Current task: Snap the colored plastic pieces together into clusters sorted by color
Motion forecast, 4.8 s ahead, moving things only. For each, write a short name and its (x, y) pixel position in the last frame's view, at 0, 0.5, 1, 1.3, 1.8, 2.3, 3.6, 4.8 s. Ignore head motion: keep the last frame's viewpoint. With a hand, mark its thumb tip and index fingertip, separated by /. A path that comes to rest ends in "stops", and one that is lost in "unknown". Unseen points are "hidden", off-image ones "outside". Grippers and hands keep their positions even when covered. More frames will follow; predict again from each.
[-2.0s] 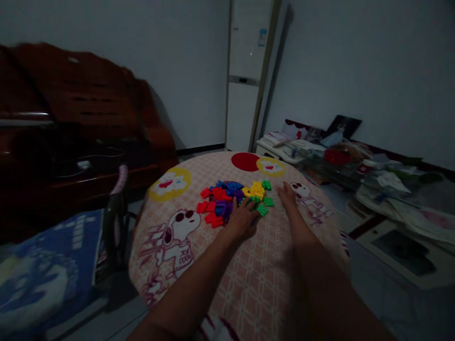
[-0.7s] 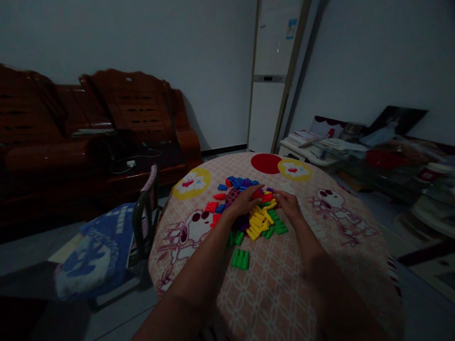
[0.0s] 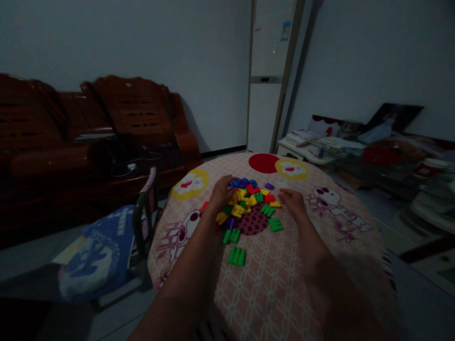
red plastic piece: (269, 199) (275, 196) (296, 192) (294, 194) (289, 193) stops
red plastic piece: hidden hidden hidden hidden hidden (249, 189) (302, 191) (294, 191)
left hand: (232, 190)/(236, 181) (233, 191)/(234, 190) (233, 190)/(234, 185) (234, 195)/(235, 191) (232, 195)/(233, 192) (254, 197)/(261, 193) (244, 191)/(248, 186) (242, 197)/(243, 193)
right hand: (279, 194)/(277, 191) (275, 197)/(274, 189) (294, 195)/(296, 194) (294, 197)/(294, 196) (290, 192)/(291, 192) (292, 189)/(291, 187) (305, 190)/(305, 189) (300, 192)/(298, 184)

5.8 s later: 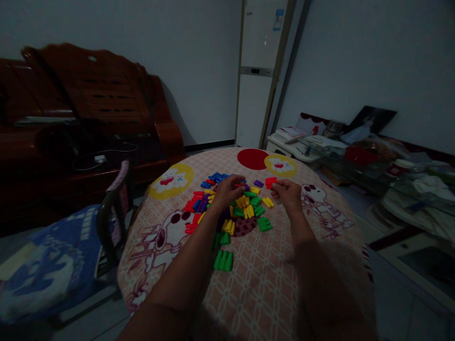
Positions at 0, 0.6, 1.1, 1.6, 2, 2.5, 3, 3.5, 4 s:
red plastic piece: (271, 183) (287, 194) (288, 195) (296, 191) (289, 190) (289, 191) hidden hidden hidden
red plastic piece: hidden (239, 188) (239, 189) (239, 188) (238, 188) (239, 187) (257, 189) (285, 189) (288, 195)
left hand: (245, 189)/(245, 181) (237, 189)/(238, 186) (236, 189)/(238, 186) (235, 189)/(236, 186) (234, 189)/(236, 187) (239, 194)/(244, 195) (252, 194)/(256, 191) (253, 195)/(255, 190) (239, 190)/(243, 187)
right hand: (272, 185)/(273, 185) (288, 197)/(290, 197) (291, 195)/(287, 191) (296, 192)/(299, 195) (290, 191)/(293, 193) (298, 187)/(298, 189) (274, 186)/(273, 187) (287, 188)/(289, 190) (289, 195)/(291, 196)

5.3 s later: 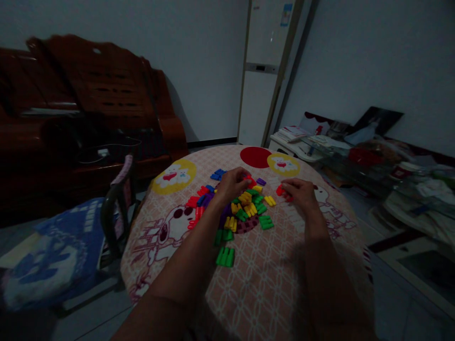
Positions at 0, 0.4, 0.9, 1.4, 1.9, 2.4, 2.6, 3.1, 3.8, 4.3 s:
red plastic piece: (248, 178) (266, 195) (296, 195) (294, 198) hidden hidden hidden hidden hidden hidden
red plastic piece: hidden hidden (203, 192) (202, 192) (225, 177) (263, 196) (268, 199) (276, 197) (285, 194) hidden
red plastic piece: hidden hidden hidden hidden hidden (194, 202) (194, 202) (193, 204) (192, 207) (220, 195)
left hand: (249, 181)/(249, 178) (261, 190)/(264, 182) (198, 182)/(200, 178) (199, 192)/(202, 192) (223, 178)/(221, 176) (261, 196)/(261, 193) (263, 196)/(265, 193) (218, 187)/(220, 182) (191, 207)/(198, 200) (222, 188)/(221, 184)
right hand: (282, 185)/(280, 184) (268, 196)/(266, 193) (298, 196)/(302, 195) (301, 198)/(300, 196) (283, 184)/(282, 183) (265, 196)/(264, 195) (273, 197)/(271, 198) unknown

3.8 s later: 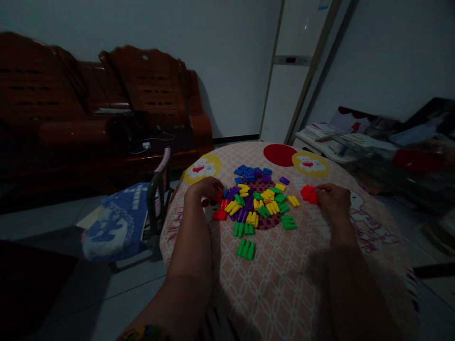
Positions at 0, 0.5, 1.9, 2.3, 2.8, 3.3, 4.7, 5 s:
red plastic piece: (218, 198) (246, 188) (316, 195) hidden hidden hidden hidden hidden
red plastic piece: (225, 205) (225, 205) (225, 205) (225, 205) (221, 205) (226, 203) (321, 198) (320, 198)
left hand: (216, 198)/(223, 192) (247, 182)/(246, 179) (219, 190)/(220, 188) (222, 196)/(223, 193) (226, 205)/(230, 199) (231, 197)/(235, 189) (263, 179)/(262, 177) (253, 176)/(251, 173)
right hand: (317, 190)/(316, 189) (298, 188)/(297, 187) (318, 201)/(316, 200) (325, 197)/(323, 197) (328, 193)/(327, 192) (328, 187)/(328, 188) (328, 194)/(325, 190) (327, 192)/(323, 190)

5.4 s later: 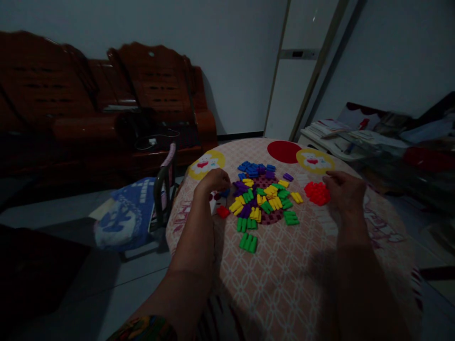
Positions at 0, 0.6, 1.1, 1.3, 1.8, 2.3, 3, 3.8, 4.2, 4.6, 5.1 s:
red plastic piece: (223, 211) (224, 212) (293, 182) (338, 182) (341, 208) (332, 201) (327, 199) (326, 197) (324, 198) (324, 198) hidden
green plastic piece: hidden hidden hidden (283, 193) (283, 193) (283, 193) (283, 193) (283, 193) (283, 193) (284, 193) (311, 179)
left hand: (228, 186)/(230, 186) (224, 174)/(226, 175) (230, 174)/(230, 175) (231, 175)/(232, 175) (232, 175)/(232, 175) (232, 178)/(232, 178) (232, 178)/(231, 179) (232, 178)/(232, 179) (232, 178)/(232, 178) (238, 177)/(238, 176) (237, 177)/(237, 177)
right hand: (324, 178)/(323, 173) (223, 222)/(220, 222) (290, 185)/(283, 179) (333, 185)/(330, 175) (341, 203)/(339, 202) (331, 198)/(334, 196) (327, 206)/(327, 195) (320, 205)/(324, 192) (331, 197)/(332, 184) (286, 197)/(279, 184) (314, 183)/(311, 180)

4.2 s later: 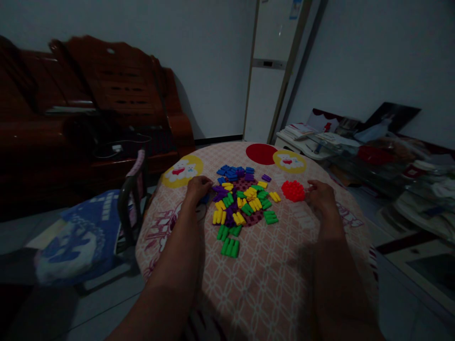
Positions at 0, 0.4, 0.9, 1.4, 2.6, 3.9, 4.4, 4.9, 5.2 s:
green plastic piece: (262, 194) (263, 195) (286, 179) hidden (325, 193) stops
green plastic piece: (266, 204) (266, 204) (266, 204) (266, 204) (266, 206) (327, 196) (329, 195) hidden hidden
green plastic piece: (270, 217) (270, 217) (270, 217) (270, 217) (270, 217) (270, 217) (275, 225) (302, 210) (316, 200)
right hand: (305, 194)/(304, 182) (265, 198)/(258, 186) (289, 183)/(286, 180) unknown

